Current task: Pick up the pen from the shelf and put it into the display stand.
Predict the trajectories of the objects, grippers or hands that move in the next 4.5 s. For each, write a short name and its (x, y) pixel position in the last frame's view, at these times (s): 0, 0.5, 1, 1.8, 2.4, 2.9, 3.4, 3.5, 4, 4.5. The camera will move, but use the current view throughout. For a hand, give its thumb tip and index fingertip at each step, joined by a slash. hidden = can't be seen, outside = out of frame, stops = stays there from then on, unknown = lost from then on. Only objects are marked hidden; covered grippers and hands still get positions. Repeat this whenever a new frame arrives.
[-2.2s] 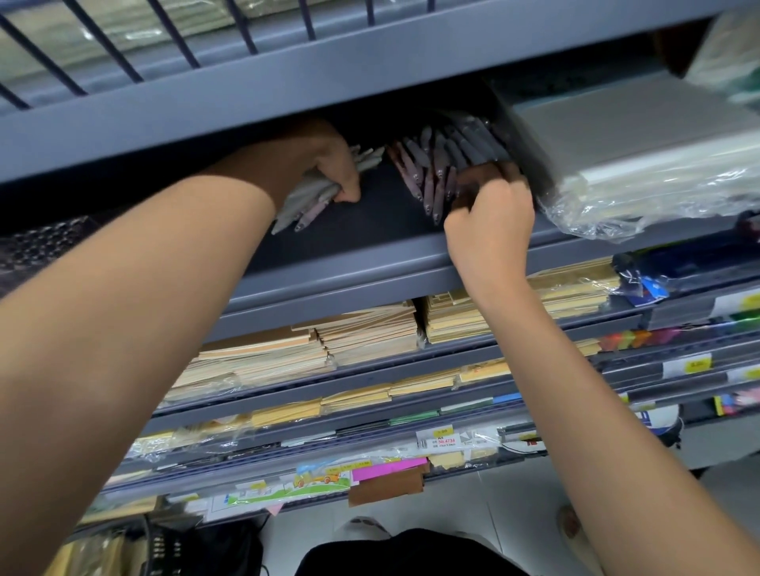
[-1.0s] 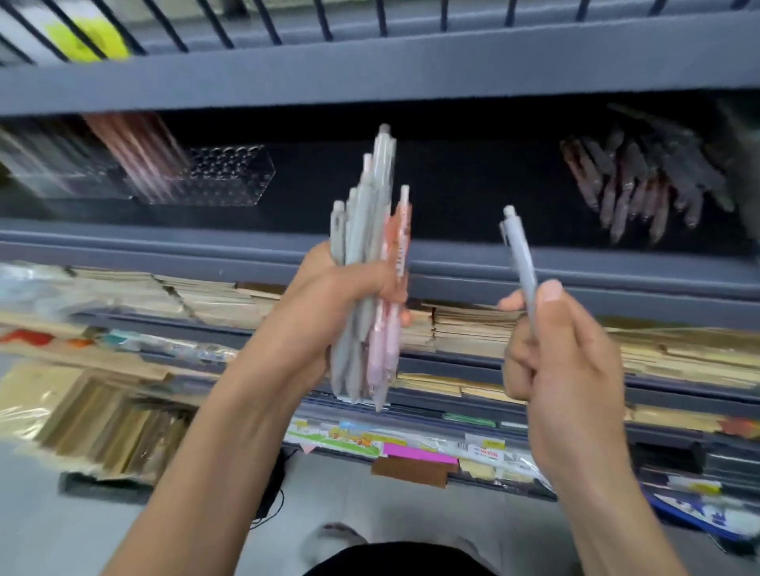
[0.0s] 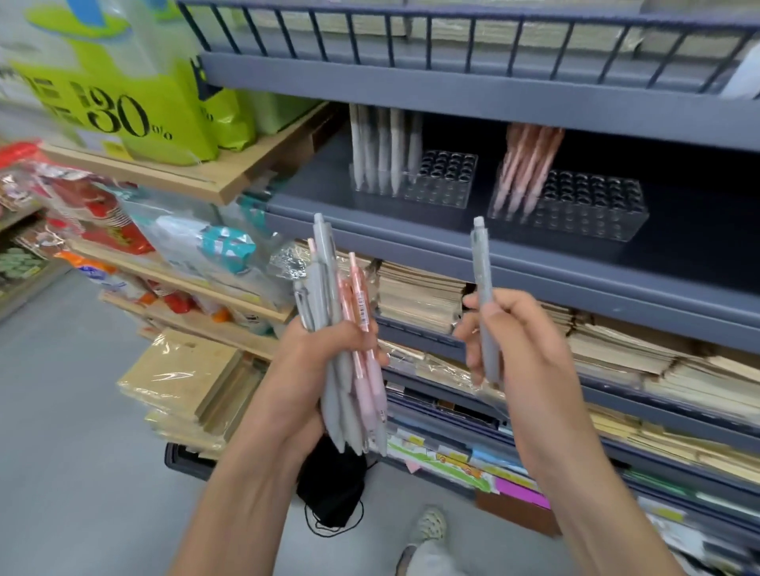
bunch of grey and pink pens: (341, 338) (297, 250) (317, 235) (321, 241) (325, 237) (338, 237) (355, 244) (358, 244) (396, 252) (424, 270)
grey pen: (484, 299) (425, 192) (449, 144) (420, 144) (414, 147) stops
pink pen: (368, 338) (320, 250) (334, 238) (337, 246) (344, 240) (362, 237) (442, 202) (483, 204) (648, 166) (585, 154)
left hand: (376, 345)/(373, 319) (322, 251)/(324, 239) (335, 237)/(342, 228) (340, 243)/(348, 234) (345, 240)/(354, 234) (363, 232)/(369, 225) (387, 230)/(392, 231) (387, 232)/(394, 232) (428, 240)/(433, 241) (458, 263)/(464, 265)
right hand: (485, 305)/(460, 306) (415, 200)/(416, 192) (436, 154)/(444, 154) (415, 136)/(429, 143) (408, 146)/(424, 159) (389, 169)/(400, 193) (465, 176)/(459, 187) (514, 180)/(504, 190) (647, 170)/(671, 163) (618, 166)/(600, 158)

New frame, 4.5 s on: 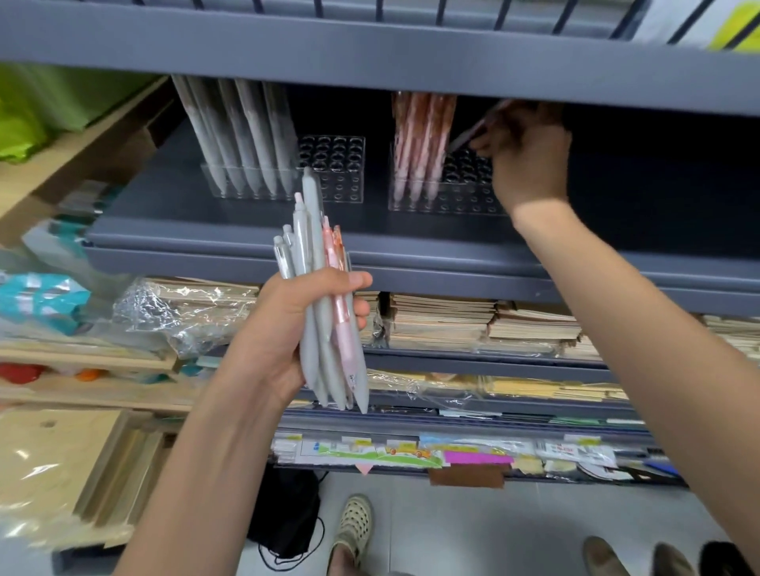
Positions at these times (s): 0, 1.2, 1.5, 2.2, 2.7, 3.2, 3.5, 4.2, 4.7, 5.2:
bunch of grey and pink pens: (321, 297) (356, 311) (314, 309) (209, 303) (175, 303) (173, 303) (169, 307) (284, 329) (353, 337) (354, 340)
grey pen: (356, 338) (387, 344) (375, 297) (341, 128) (307, 117) stops
pink pen: hidden hidden hidden (228, 303) (196, 303) (195, 301) (194, 305) (349, 256) (416, 260) (511, 136)
pink pen: hidden hidden hidden hidden hidden hidden hidden (307, 351) (375, 363) (378, 353)
left hand: (362, 281)/(369, 280) (409, 304)/(409, 278) (367, 307)/(367, 288) (252, 287)/(245, 271) (213, 280)/(213, 272) (206, 281)/(209, 267) (220, 295)/(205, 291) (327, 310)/(319, 316) (408, 325)/(392, 323) (386, 325)/(373, 309)
right hand: (511, 136)/(493, 129) (392, 271)/(402, 278) (395, 218)/(402, 239) (358, 121)/(359, 117) (324, 97)/(332, 90) (320, 110)/(326, 101) (297, 111)/(287, 113) (376, 203)/(376, 194) (431, 251)/(416, 225) (545, 140)/(556, 122)

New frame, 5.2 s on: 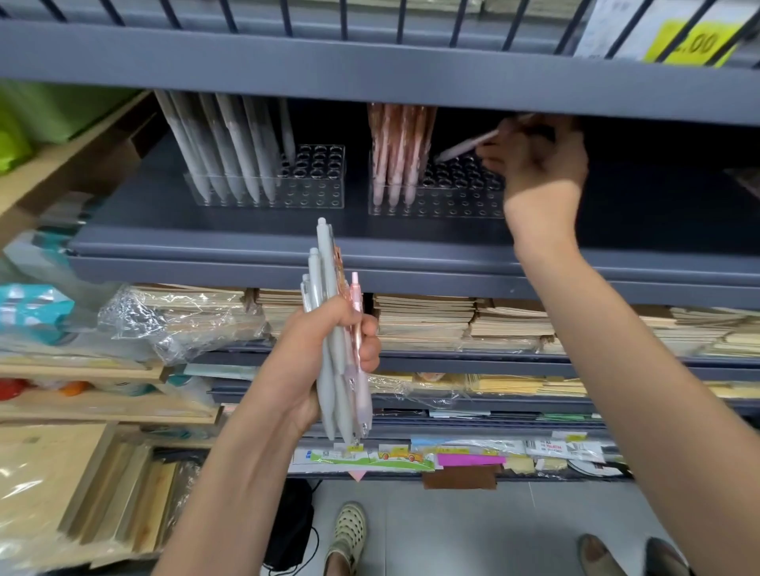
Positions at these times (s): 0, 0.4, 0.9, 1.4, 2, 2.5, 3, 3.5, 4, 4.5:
bunch of grey and pink pens: (336, 338) (327, 341) (326, 345) (332, 348) (336, 350) (326, 347) (321, 346) (307, 343) (299, 350) (266, 355)
pink pen: (481, 141) (433, 145) (429, 146) hidden hidden hidden hidden hidden hidden hidden
pink pen: (360, 350) (350, 355) (353, 357) (365, 361) (380, 303) (485, 147) (434, 153) (428, 158) hidden hidden
pink pen: hidden hidden hidden hidden hidden (333, 317) (334, 313) (322, 309) (317, 303) (332, 259)
grey pen: hidden hidden hidden hidden hidden (349, 364) (346, 360) (333, 357) (324, 359) (289, 367)
left hand: (366, 322)/(354, 308) (356, 324)/(348, 307) (361, 330)/(360, 322) (380, 333)/(371, 319) (371, 332)/(375, 323) (356, 335)/(352, 330) (358, 324)/(354, 313) (341, 321)/(346, 312) (339, 334)/(331, 319) (301, 303)/(307, 317)
right hand: (513, 145)/(521, 128) (451, 122)/(446, 122) (440, 123)/(443, 115) (366, 281)/(368, 284) (390, 254)/(381, 266) (529, 142)/(531, 131) (446, 116)/(447, 114) (435, 108)/(444, 104) (323, 273)/(320, 266) (349, 208)/(347, 213)

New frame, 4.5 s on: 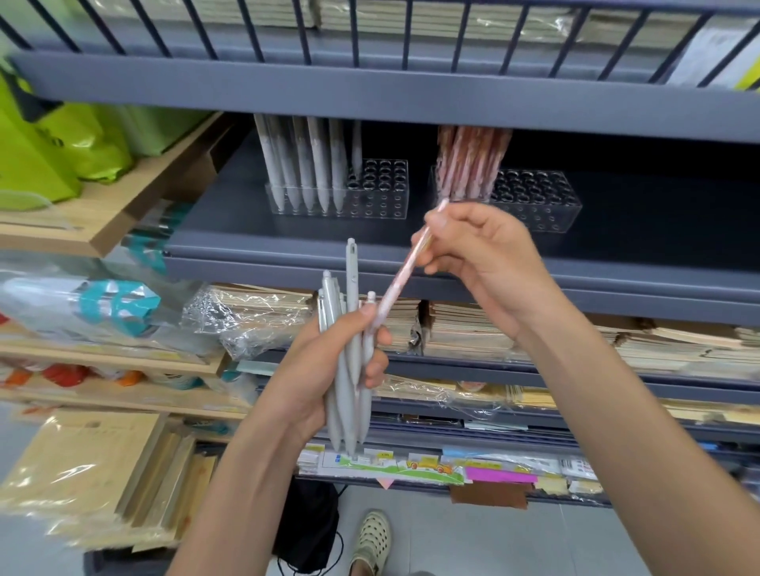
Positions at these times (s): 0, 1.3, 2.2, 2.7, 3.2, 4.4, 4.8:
bunch of grey and pink pens: (347, 354) (356, 373) (377, 374) (341, 374) (307, 356) (271, 328) (301, 329)
pink pen: (408, 267) (497, 175) (504, 169) stops
grey pen: (367, 366) (380, 383) (412, 376) (386, 308) (397, 147) (348, 153) (346, 149)
grey pen: (353, 311) (362, 329) (388, 329) (347, 330) (314, 311) (297, 278) (328, 277)
pink pen: hidden hidden (393, 392) (359, 398) hidden hidden hidden
left hand: (383, 307)/(381, 321) (388, 334)/(386, 337) (407, 343)/(419, 340) (376, 340)/(385, 349) (342, 314)/(343, 329) (306, 282)/(312, 305) (330, 279)/(339, 289)
right hand: (429, 220)/(425, 225) (506, 128)/(515, 125) (412, 304)/(413, 307) (390, 291)/(377, 275) (408, 152)/(406, 146) (364, 138)/(360, 149) (341, 242)/(337, 246)

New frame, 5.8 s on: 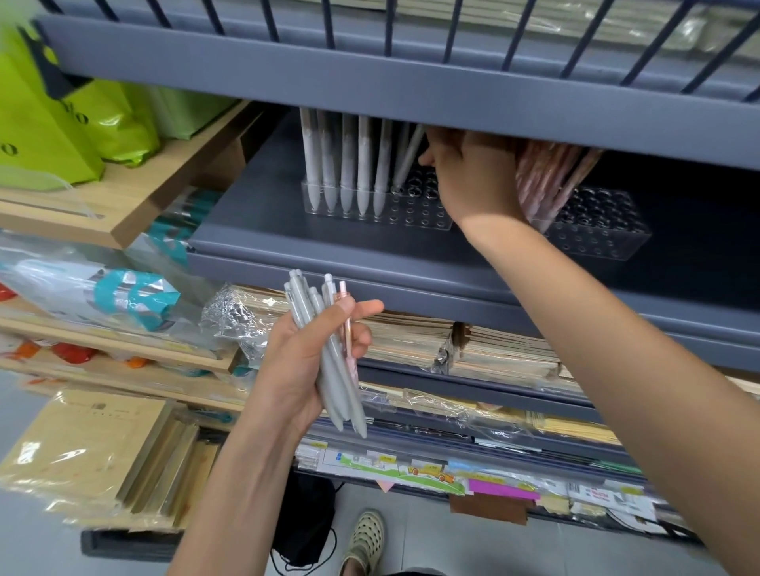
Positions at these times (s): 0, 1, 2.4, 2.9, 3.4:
bunch of grey and pink pens: (328, 352) (326, 352) (458, 448) (500, 400) (488, 381)
pink pen: (349, 336) (358, 340) (682, 182) (630, 186) (585, 189)
grey pen: hidden hidden (473, 452) (516, 400) (506, 384)
left hand: (351, 300)/(357, 307) (366, 313)/(369, 305) (496, 390)/(488, 417) (531, 345)/(534, 363) (533, 332)/(514, 339)
right hand: (435, 123)/(426, 151) (361, 275)/(360, 276) (705, 192)/(712, 184) unknown

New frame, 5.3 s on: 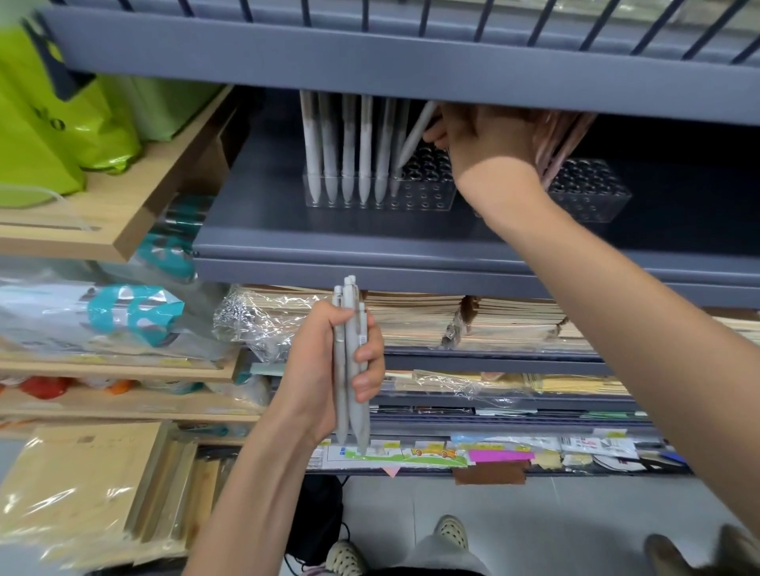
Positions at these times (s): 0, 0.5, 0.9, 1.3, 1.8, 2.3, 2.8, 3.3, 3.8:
bunch of grey and pink pens: (350, 362) (336, 359) (336, 359) (339, 361) (369, 355) (394, 345) (356, 327) (363, 330) (363, 328)
grey pen: (414, 135) (409, 143) (404, 149) stops
grey pen: (362, 374) (350, 368) (350, 370) (356, 374) (396, 372) (447, 276) (476, 132) (418, 135) (416, 134)
left hand: (357, 313)/(369, 326) (344, 304)/(354, 313) (340, 301)/(360, 310) (344, 304)/(356, 302) (382, 296)/(394, 295) (410, 297)/(416, 306) (366, 278)/(375, 280) (377, 285)/(389, 303) (381, 282)/(381, 296)
right hand: (443, 105)/(428, 125) (432, 111)/(428, 116) (418, 107)/(416, 111) (432, 138)/(423, 139) (400, 303)/(403, 301) (467, 227)/(456, 227) (496, 150)/(487, 138) (436, 113)/(437, 118) (422, 180)/(416, 185)

